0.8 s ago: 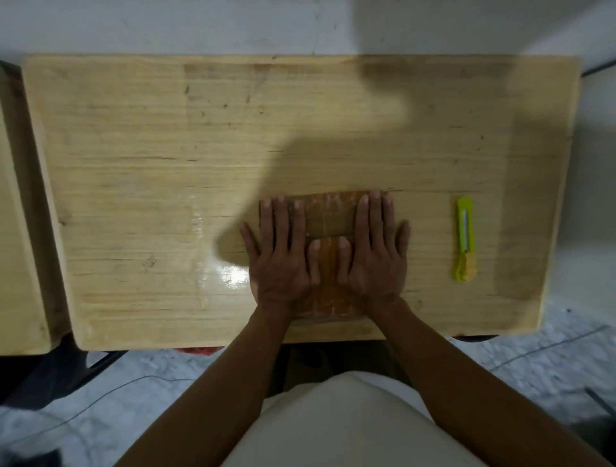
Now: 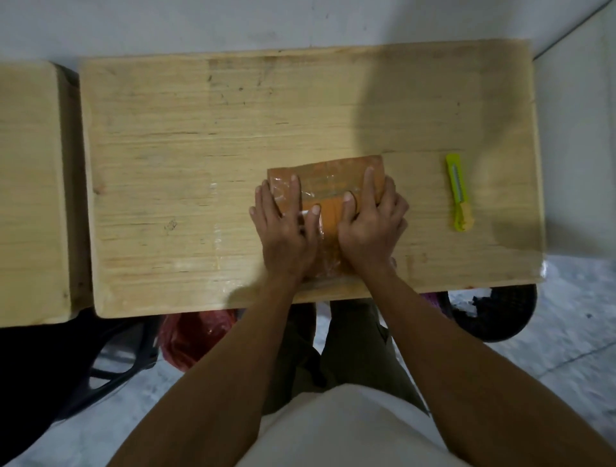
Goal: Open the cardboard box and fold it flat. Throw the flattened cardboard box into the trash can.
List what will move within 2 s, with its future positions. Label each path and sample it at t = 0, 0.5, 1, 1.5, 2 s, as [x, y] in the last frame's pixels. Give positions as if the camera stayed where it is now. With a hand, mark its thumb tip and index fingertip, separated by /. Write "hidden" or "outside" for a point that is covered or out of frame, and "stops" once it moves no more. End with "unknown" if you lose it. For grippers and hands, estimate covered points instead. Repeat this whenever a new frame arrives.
flattened brown taped cardboard box: [328, 220] [375, 247] [585, 353] outside [579, 380]
left hand: [313, 207]/[293, 180] [369, 220]/[354, 174] outside/[608, 273] outside [594, 372]/[596, 328]
right hand: [350, 196]/[371, 172] [404, 217]/[444, 190] outside outside outside

